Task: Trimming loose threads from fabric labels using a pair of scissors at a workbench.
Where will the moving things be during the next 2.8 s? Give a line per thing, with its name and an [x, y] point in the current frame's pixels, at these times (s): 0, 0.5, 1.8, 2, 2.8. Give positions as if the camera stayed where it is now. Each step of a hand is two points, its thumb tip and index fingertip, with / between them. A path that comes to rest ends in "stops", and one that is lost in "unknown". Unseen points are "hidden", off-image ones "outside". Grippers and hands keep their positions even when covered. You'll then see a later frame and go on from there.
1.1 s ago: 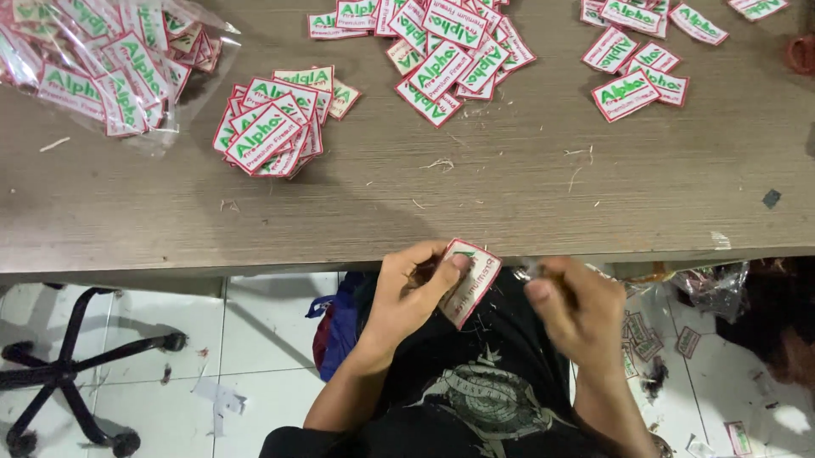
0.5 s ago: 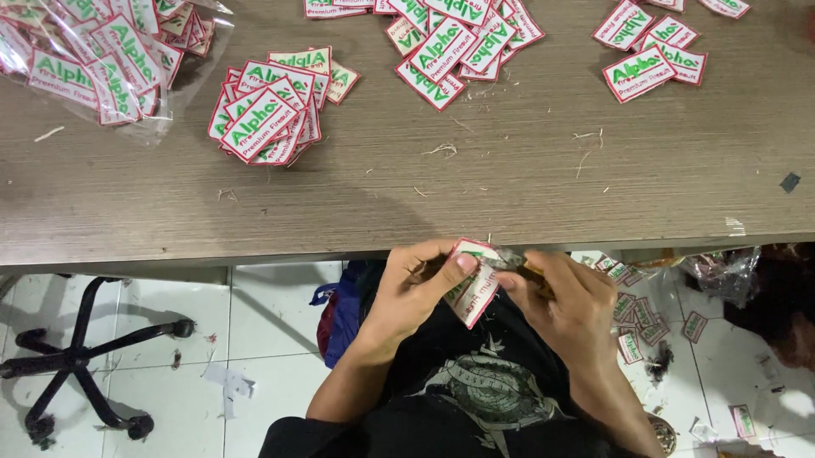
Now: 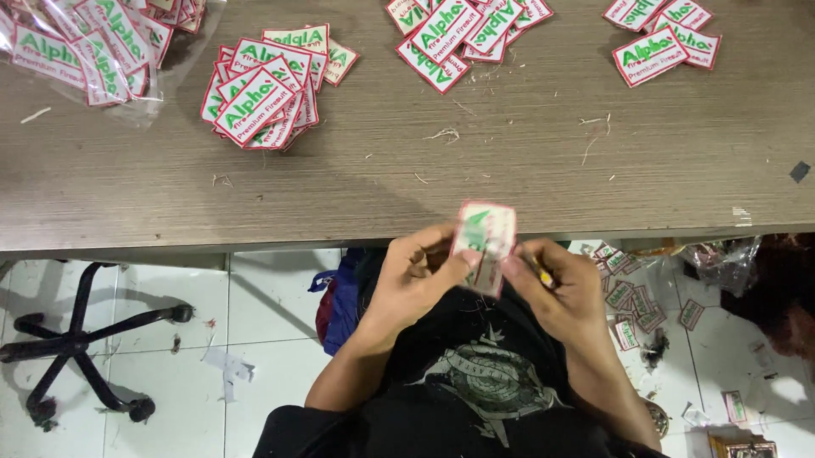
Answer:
red-bordered Alpha fabric label: [484, 247] [483, 240] [474, 237] [474, 236] [469, 221]
small thread snips with yellow handle: [542, 274] [524, 252] [523, 277] [512, 273] [491, 287]
left hand: [485, 253]/[484, 233] [470, 251]/[481, 245] [481, 252]/[480, 240] [471, 246]/[475, 259] [458, 227]/[472, 245]
right hand: [508, 264]/[509, 270] [513, 253]/[526, 232] [511, 281]/[521, 263] [504, 277]/[519, 262] [467, 260]/[474, 243]

